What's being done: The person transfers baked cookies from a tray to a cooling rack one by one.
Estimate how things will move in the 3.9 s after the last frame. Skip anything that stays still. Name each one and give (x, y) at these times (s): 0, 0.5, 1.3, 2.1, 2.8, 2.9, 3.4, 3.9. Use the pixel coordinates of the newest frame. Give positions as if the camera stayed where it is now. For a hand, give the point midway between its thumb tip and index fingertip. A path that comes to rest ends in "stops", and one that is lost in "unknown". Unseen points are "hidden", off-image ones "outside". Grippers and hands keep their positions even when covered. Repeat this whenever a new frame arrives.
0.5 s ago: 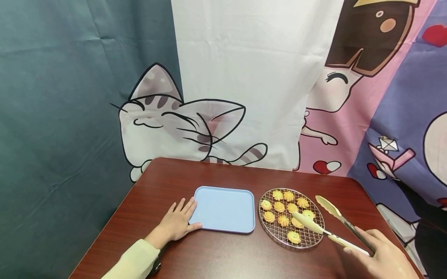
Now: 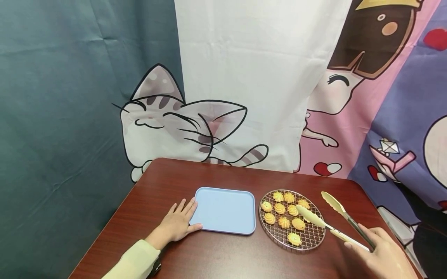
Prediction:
metal tongs with cream tips: (340, 224) (344, 221) (350, 217) (353, 218) (351, 218) (350, 218) (350, 218) (348, 221)
right hand: (354, 235) (355, 230) (361, 225) (364, 226) (359, 225) (359, 225) (357, 227) (354, 235)

